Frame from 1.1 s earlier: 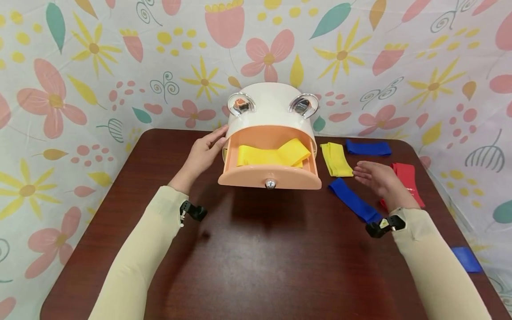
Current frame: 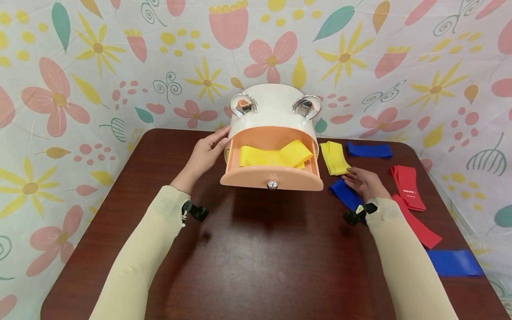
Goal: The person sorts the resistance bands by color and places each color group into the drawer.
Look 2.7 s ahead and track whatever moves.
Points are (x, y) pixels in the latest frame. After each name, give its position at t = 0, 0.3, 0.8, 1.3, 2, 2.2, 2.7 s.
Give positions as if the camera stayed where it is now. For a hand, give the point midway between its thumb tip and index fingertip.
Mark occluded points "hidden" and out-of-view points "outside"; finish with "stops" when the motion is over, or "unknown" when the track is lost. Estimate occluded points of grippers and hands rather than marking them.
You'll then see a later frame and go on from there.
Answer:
yellow resistance band: (334, 158) (334, 156) (335, 156) (352, 148) (364, 144) (367, 135) (370, 120)
right hand: (356, 167) (358, 164) (358, 165) (375, 138) (382, 121) (388, 110) (394, 90)

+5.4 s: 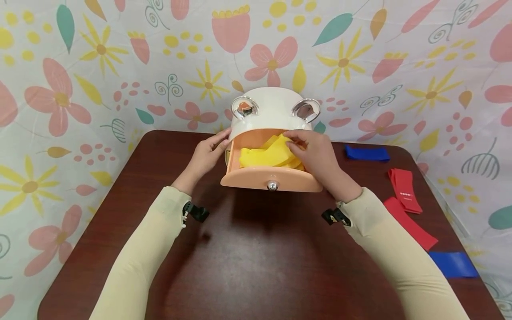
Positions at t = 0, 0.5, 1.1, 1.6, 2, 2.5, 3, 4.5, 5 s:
peach drawer: (272, 170) (272, 170) (272, 170) (272, 170) (272, 170) (272, 170) (272, 170) (272, 157) (272, 147)
right hand: (293, 140) (298, 144) (303, 142) (328, 145) (330, 163) (309, 194) (285, 196) (283, 163) (283, 151)

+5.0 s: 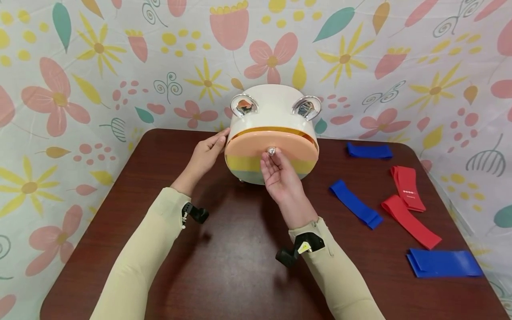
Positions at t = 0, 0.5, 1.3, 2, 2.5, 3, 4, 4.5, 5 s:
yellow drawer: (258, 164) (258, 164) (258, 164) (272, 162) (271, 162) (271, 162) (271, 163) (271, 165) (272, 169)
right hand: (284, 150) (283, 145) (292, 168) (287, 168) (284, 167) (283, 164) (281, 163) (281, 167) (280, 175)

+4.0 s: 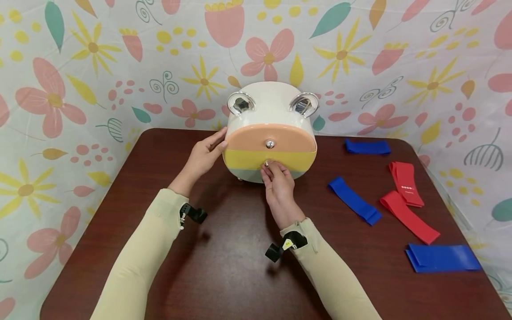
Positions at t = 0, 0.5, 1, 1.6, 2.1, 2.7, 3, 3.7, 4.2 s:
yellow drawer: (269, 161) (269, 163) (270, 167) (270, 173) (268, 175) (268, 175) (268, 175) (267, 183) (267, 183)
right hand: (279, 161) (280, 165) (278, 173) (277, 185) (275, 190) (274, 193) (273, 191) (270, 208) (283, 217)

